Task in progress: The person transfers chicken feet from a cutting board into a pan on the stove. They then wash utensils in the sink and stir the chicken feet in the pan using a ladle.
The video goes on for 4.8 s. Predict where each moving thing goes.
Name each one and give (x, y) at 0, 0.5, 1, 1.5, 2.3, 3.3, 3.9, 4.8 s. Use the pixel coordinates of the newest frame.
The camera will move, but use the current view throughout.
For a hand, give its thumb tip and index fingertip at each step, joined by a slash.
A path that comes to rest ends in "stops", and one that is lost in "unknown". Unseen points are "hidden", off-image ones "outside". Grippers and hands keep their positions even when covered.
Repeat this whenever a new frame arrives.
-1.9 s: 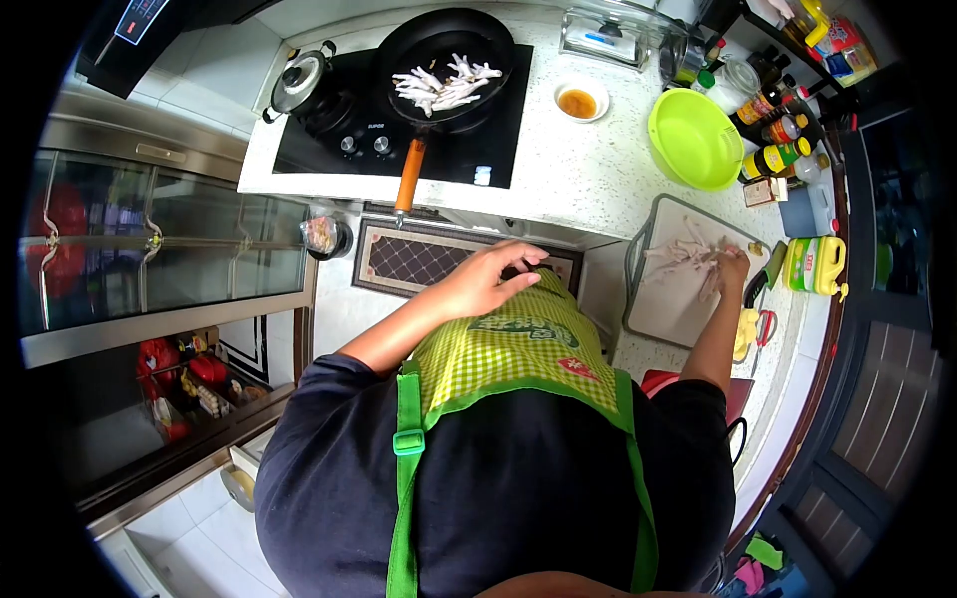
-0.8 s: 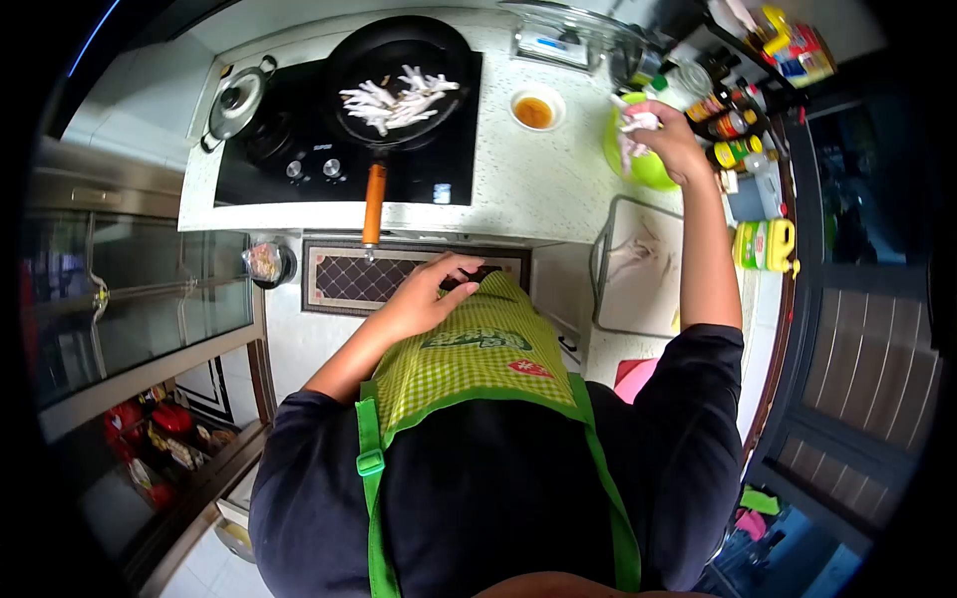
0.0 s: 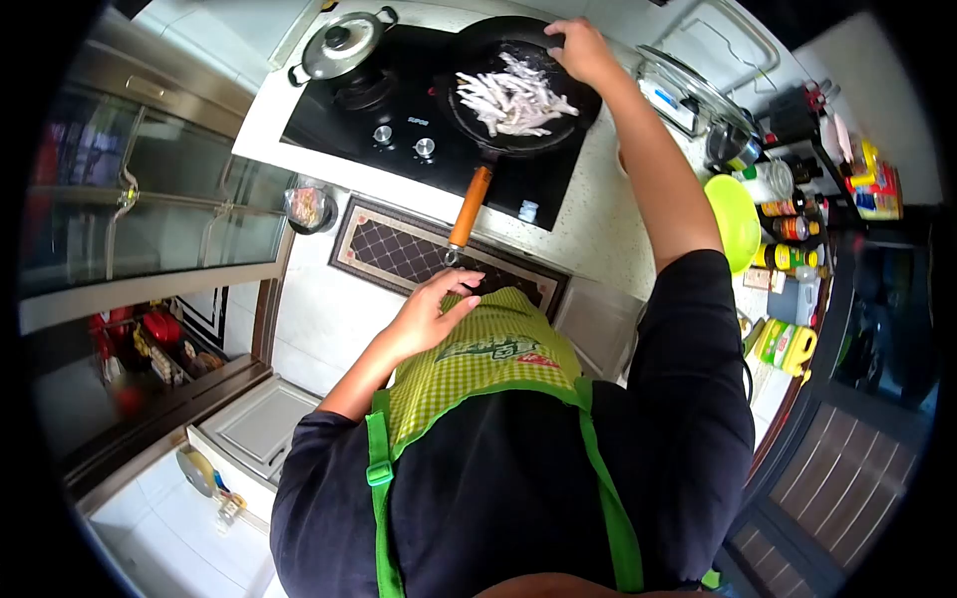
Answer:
second handful of chicken feet: hidden (711, 322) (693, 319) (683, 311) (714, 340) (548, 81) hidden hidden
left hand: (476, 303)/(479, 278) (571, 330)/(581, 309) (626, 372)/(639, 355) (609, 366)/(619, 346) (585, 356)/(595, 337) (473, 309)/(476, 284) (575, 322)/(586, 303) (620, 371)/(628, 350)
right hand: (555, 50)/(549, 30) (779, 305)/(780, 296) (687, 325)/(715, 332) (684, 315)/(695, 310) (710, 334)/(721, 332) (565, 77)/(561, 59) (739, 324)/(744, 321) (664, 340)/(673, 318)

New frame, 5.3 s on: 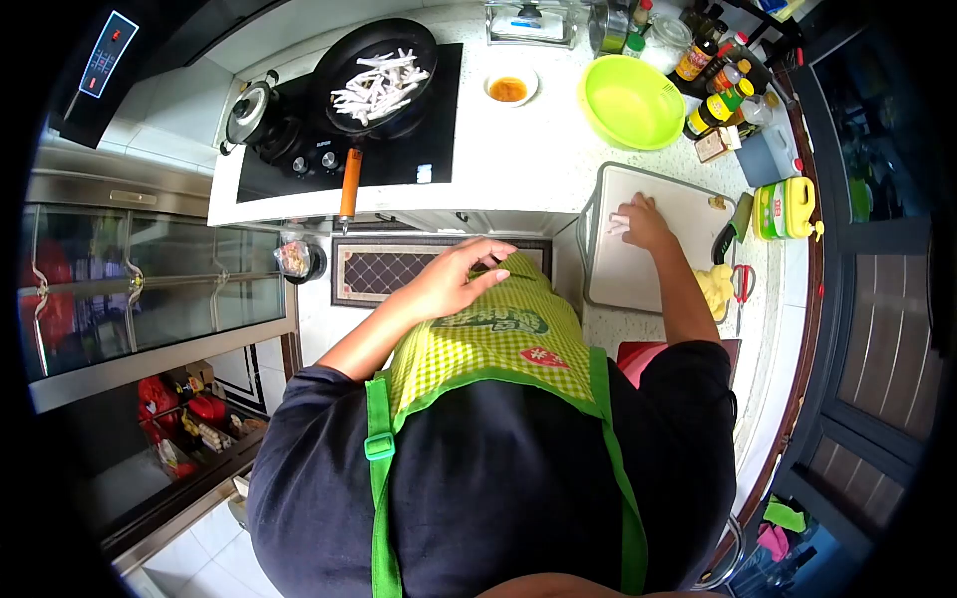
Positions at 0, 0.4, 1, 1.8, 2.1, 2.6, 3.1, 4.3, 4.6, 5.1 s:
third handful of chicken feet: (622, 221) (620, 215) (672, 203) (357, 70) (351, 88) hidden hidden hidden hidden hidden
single chicken foot piece: hidden hidden (646, 245) (646, 245) (646, 245) (646, 245) (645, 242) (375, 52) hidden hidden
left hand: (507, 276)/(512, 252) (498, 275)/(503, 251) (474, 263)/(482, 239) (374, 252)/(375, 230) (344, 258)/(345, 237) (389, 238)/(396, 216) (490, 256)/(503, 235) (357, 252)/(360, 234) (380, 242)/(390, 227) (496, 352)/(505, 346)
right hand: (629, 238)/(622, 220) (626, 222)/(620, 211) (663, 211)/(668, 196) (372, 83)/(363, 73) (356, 71)/(345, 64) (548, 74)/(553, 59) (645, 250)/(655, 231) (387, 66)/(375, 58) (436, 108)/(447, 95) (591, 446)/(603, 437)

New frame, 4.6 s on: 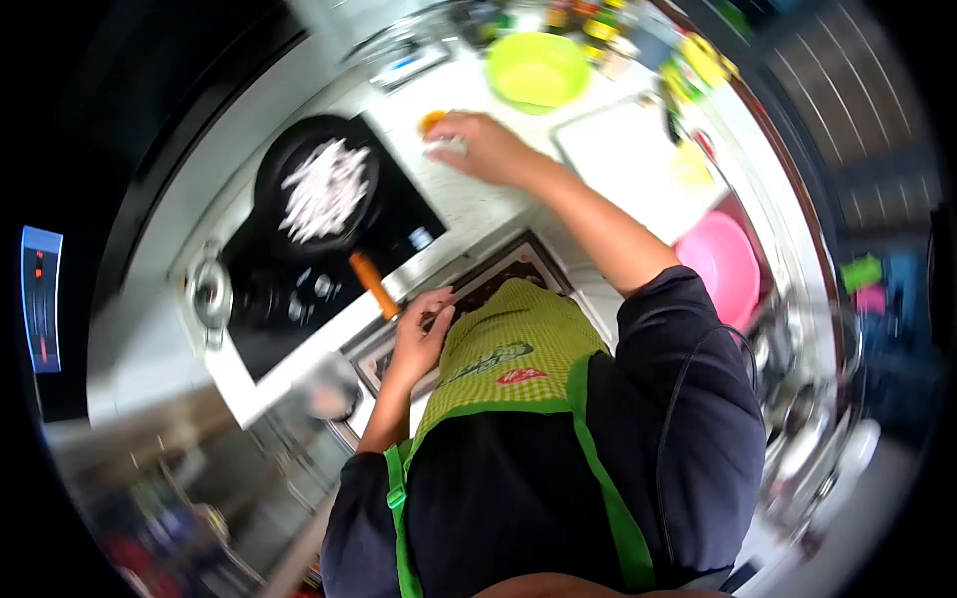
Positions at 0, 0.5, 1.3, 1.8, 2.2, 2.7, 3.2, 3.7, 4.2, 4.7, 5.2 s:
left hand: (450, 311)/(448, 292) (608, 319)/(611, 310) (719, 468)/(721, 461) (712, 460)/(713, 452) stops
right hand: (432, 159)/(431, 143) (725, 321)/(724, 312) (776, 489)/(774, 486) (788, 520)/(782, 523) (792, 518)/(783, 524) (794, 519)/(787, 526) (793, 522)/(787, 528) (792, 523)/(784, 534) (795, 519)/(785, 529) (783, 525)/(782, 529) (786, 539)/(781, 543)

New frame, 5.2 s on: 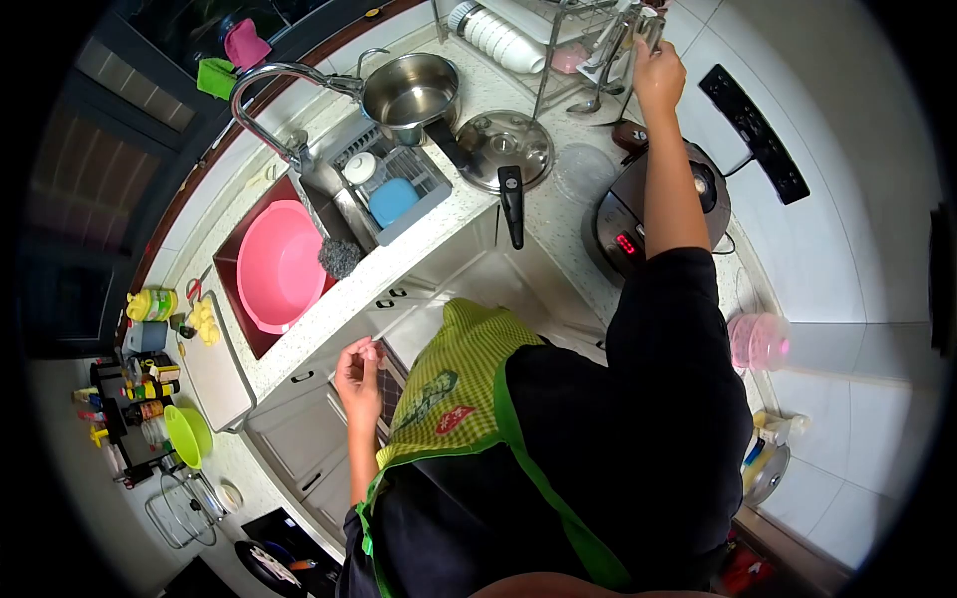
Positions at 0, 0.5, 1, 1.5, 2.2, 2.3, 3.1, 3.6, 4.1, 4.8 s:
long steel spatula: (632, 87) (388, 260) (331, 308) (347, 302) (348, 280) (342, 275) (324, 265) (310, 263) (308, 274) (291, 282)
slotted ladle with wooden handle: hidden hidden (611, 83) (606, 72) (626, 71) (613, 85) (411, 279) (410, 288) (407, 297) (391, 299)
steel soup ladle: (600, 84) (600, 84) (600, 84) (600, 84) (600, 84) (600, 84) (600, 84) (506, 162) (607, 73) (596, 71)
left hand: (372, 350)/(369, 340) (353, 321)/(393, 297) (349, 309)/(363, 312) (360, 305)/(376, 307) (372, 287)/(380, 282) (372, 284)/(375, 277) (366, 261)/(378, 252) (351, 262)/(366, 261) (347, 273)/(360, 273) (329, 280)/(343, 276)
right hand: (637, 41)/(650, 47) (378, 299)/(392, 282) (629, 42)/(630, 37) (618, 39)/(619, 25) (641, 38)/(644, 42) (617, 38)/(613, 44) (389, 276)/(381, 275) (533, 92)/(509, 96) (659, 27)/(636, 34) (644, 21)/(620, 40)

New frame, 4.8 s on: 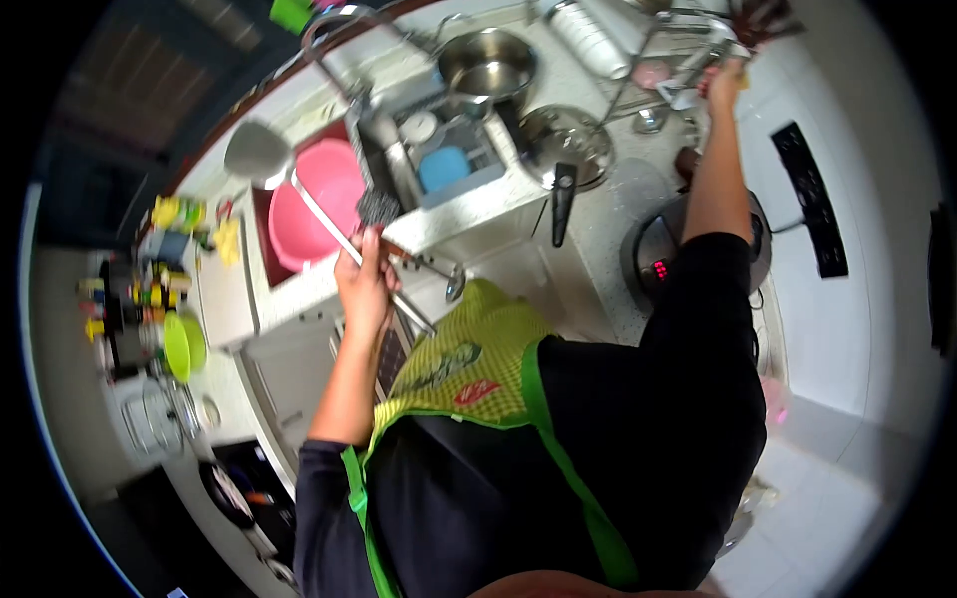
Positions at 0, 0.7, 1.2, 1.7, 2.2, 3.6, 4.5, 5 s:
long steel spatula: (329, 224) (278, 281) (247, 369) (230, 425) (222, 427) (564, 141) (584, 130) (579, 130)
slotted ladle with wooden handle: (425, 265) (360, 289) (313, 362) (282, 391) (258, 419) hidden hidden hidden
left hand: (369, 232)/(384, 231) (300, 277)/(315, 270) (268, 371)/(274, 363) (237, 423)/(245, 415) (218, 421)/(226, 404) (346, 261)/(354, 250) (346, 263)/(353, 252) (342, 268)/(350, 258)
right hand: (734, 59)/(707, 71) (406, 229)/(390, 205) (287, 365)/(291, 354) (255, 409)/(261, 402) (243, 435)/(247, 423) (554, 146)/(569, 157) (574, 147)/(598, 152) (578, 112)/(606, 126)

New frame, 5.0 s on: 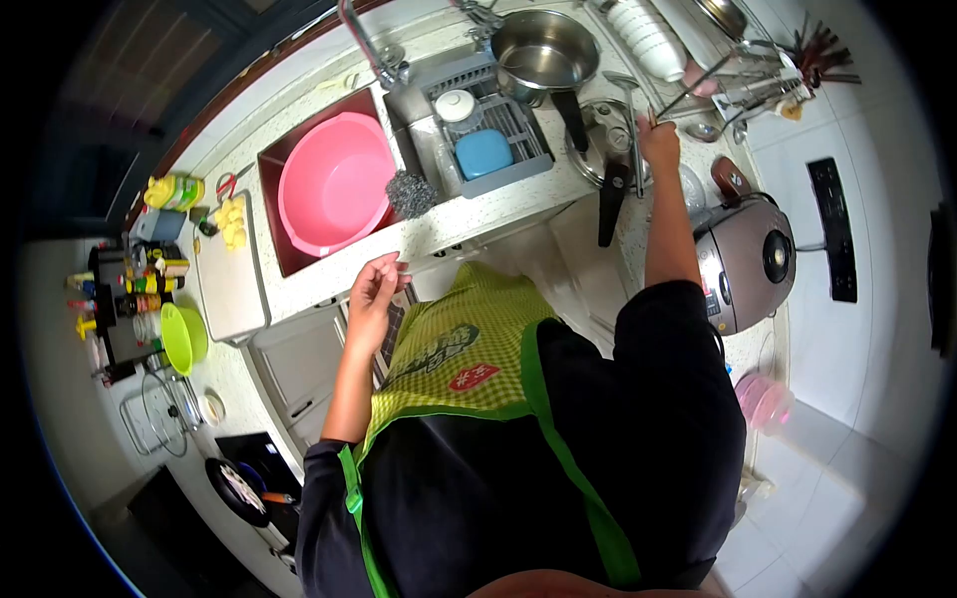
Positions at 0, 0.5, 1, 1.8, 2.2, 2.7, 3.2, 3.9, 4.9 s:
slotted ladle with wooden handle: hidden (462, 124) (268, 321) (225, 498) (217, 507) (223, 505) (230, 510) (225, 492) (229, 503)
left hand: (392, 271)/(396, 256) (360, 313)/(362, 298) (321, 423)/(317, 410) (315, 509)/(314, 502) (291, 504)/(298, 500) (287, 495)/(290, 492) (285, 497)/(288, 493) (281, 495)/(283, 490) (277, 491)/(282, 486)
right hand: (636, 114)/(659, 131) (472, 67)/(478, 103) (230, 285)/(263, 294) (219, 486)/(215, 484) (218, 497)/(215, 501) (221, 497)/(221, 500) (229, 502)/(230, 505) (223, 484)/(223, 486) (229, 491)/(228, 496)

